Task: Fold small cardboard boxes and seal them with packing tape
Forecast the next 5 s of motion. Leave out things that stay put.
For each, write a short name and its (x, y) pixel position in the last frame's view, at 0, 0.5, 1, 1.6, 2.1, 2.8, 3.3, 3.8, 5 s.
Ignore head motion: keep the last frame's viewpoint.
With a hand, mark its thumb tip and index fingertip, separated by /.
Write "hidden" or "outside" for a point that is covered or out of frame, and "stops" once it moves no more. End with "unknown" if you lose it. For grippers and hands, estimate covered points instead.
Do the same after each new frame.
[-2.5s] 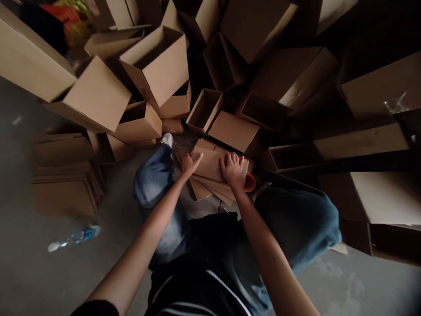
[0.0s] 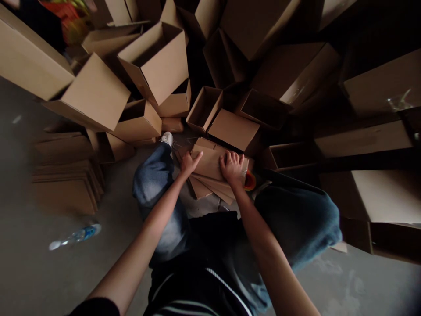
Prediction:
small taped cardboard box: (217, 163) (217, 164) (217, 164) (217, 164) (217, 164) (217, 165) (217, 166) (215, 174) (215, 178)
left hand: (201, 153)/(192, 154) (201, 153)/(193, 154) (201, 153)/(193, 154) (201, 153)/(193, 154) (201, 153)/(190, 151) (211, 161)/(210, 149) (210, 162)/(210, 150) (211, 157)/(209, 157) (209, 158)/(208, 161)
right hand: (223, 157)/(225, 151) (223, 156)/(225, 151) (223, 157)/(225, 152) (223, 156)/(226, 152) (222, 156)/(226, 152) (223, 156)/(226, 151) (222, 157)/(226, 149) (222, 158)/(221, 161) (216, 159)/(216, 163)

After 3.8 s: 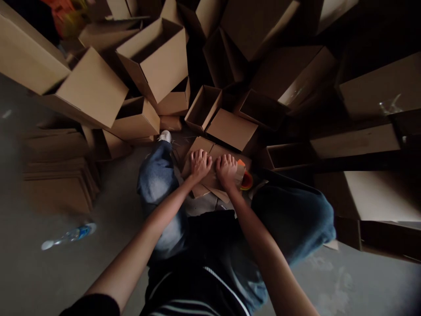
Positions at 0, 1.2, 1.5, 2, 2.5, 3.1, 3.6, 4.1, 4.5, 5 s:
left hand: (210, 157)/(208, 156) (208, 157)/(207, 161) (208, 158)/(208, 161) (208, 157)/(207, 160) (208, 155)/(207, 158) (215, 165)/(213, 158) (216, 163)/(216, 156) (211, 161)/(211, 151) (192, 151)/(184, 146) (193, 151)/(191, 153)

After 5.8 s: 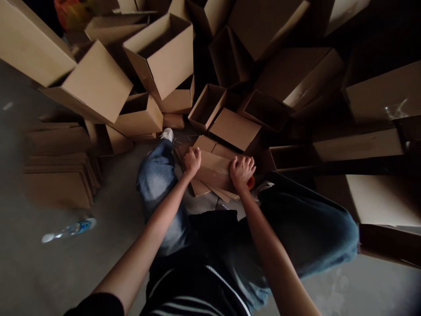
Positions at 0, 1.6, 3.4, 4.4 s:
right hand: (237, 158)/(239, 157) (245, 158)/(241, 160) stops

